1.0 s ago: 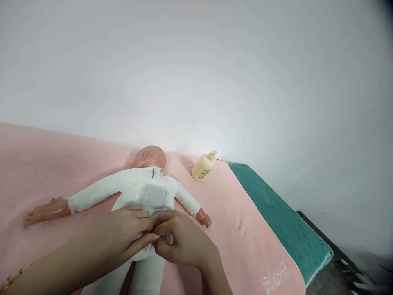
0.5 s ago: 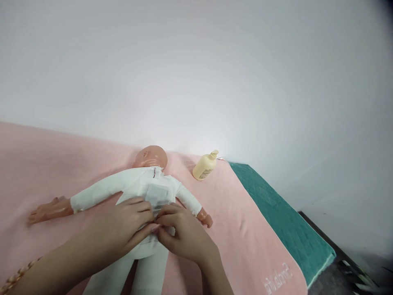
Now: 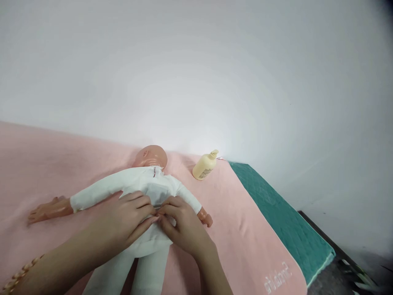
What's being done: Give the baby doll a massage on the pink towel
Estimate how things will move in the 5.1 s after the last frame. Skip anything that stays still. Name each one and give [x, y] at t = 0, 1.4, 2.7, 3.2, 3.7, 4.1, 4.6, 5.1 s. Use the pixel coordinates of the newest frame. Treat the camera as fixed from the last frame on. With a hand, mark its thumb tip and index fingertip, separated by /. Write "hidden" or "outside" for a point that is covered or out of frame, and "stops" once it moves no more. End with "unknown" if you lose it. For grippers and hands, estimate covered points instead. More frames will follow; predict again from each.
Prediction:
left hand: [155, 216]/[149, 226] [151, 202]/[157, 201] [154, 207]/[159, 191] [154, 208]/[160, 191] [155, 208]/[159, 188] stops
right hand: [159, 217]/[154, 224] [164, 204]/[158, 204] [162, 202]/[161, 190] [162, 202]/[160, 189] [160, 201]/[161, 187] stops

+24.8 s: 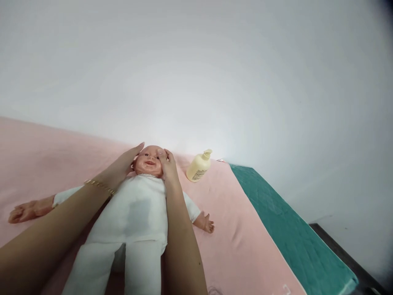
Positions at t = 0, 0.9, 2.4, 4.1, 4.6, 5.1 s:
left hand: [150, 143]/[152, 153] [151, 149]/[152, 145] stops
right hand: [159, 149]/[162, 148] [162, 151]/[165, 149] [164, 154]/[166, 150] [165, 154]/[167, 149] unknown

